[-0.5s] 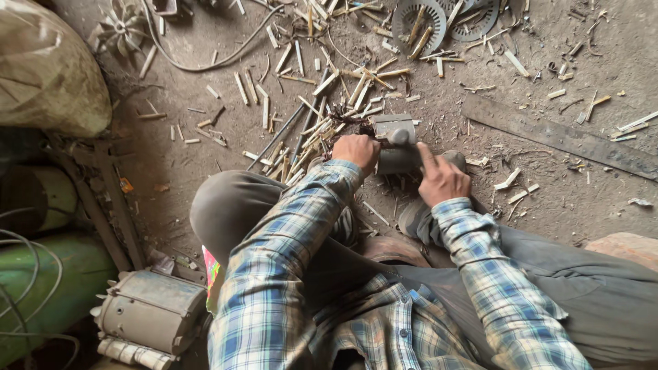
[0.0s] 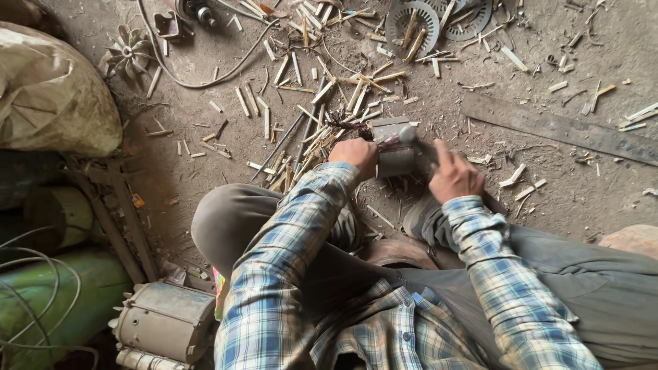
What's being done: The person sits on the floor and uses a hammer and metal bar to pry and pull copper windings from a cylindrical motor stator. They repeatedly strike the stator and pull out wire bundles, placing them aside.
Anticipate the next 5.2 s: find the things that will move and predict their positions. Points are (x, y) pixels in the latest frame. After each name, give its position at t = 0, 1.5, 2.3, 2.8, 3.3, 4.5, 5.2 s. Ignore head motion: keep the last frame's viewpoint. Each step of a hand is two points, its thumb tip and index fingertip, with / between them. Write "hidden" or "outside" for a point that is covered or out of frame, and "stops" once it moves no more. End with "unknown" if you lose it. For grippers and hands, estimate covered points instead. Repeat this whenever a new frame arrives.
hammer with dark handle: (427, 154) (505, 133) stops
cylindrical motor stator: (392, 148) (532, 246) (532, 246) (397, 155) (392, 145) (387, 154) (389, 156)
left hand: (368, 161)/(363, 159) (443, 221)/(463, 167) (343, 203)/(353, 178) (364, 156)/(367, 150) (369, 172)/(370, 158) (356, 122)/(356, 109) (333, 123)/(318, 103)
right hand: (439, 157)/(437, 134) (581, 215)/(583, 197) outside (547, 160)/(569, 133) (404, 165)/(424, 139) (395, 161)/(412, 126) (392, 157)/(408, 124)

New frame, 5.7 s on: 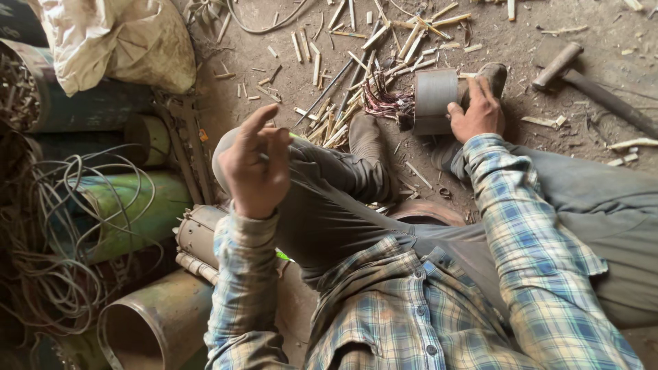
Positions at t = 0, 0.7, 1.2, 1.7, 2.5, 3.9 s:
cylindrical motor stator: (434, 102) (433, 99) (455, 75) (500, 106) (485, 98) (498, 84)
left hand: (282, 131)/(270, 106) (402, 138)/(394, 129) (449, 86)/(446, 56) (478, 109)/(492, 98) (442, 116)/(444, 114) (459, 245)/(456, 233)
right hand: (447, 103)/(470, 69) (424, 119)/(428, 78) (463, 86)/(481, 39) (523, 130)/(539, 96) (498, 94)/(507, 90) (525, 102)/(528, 100)

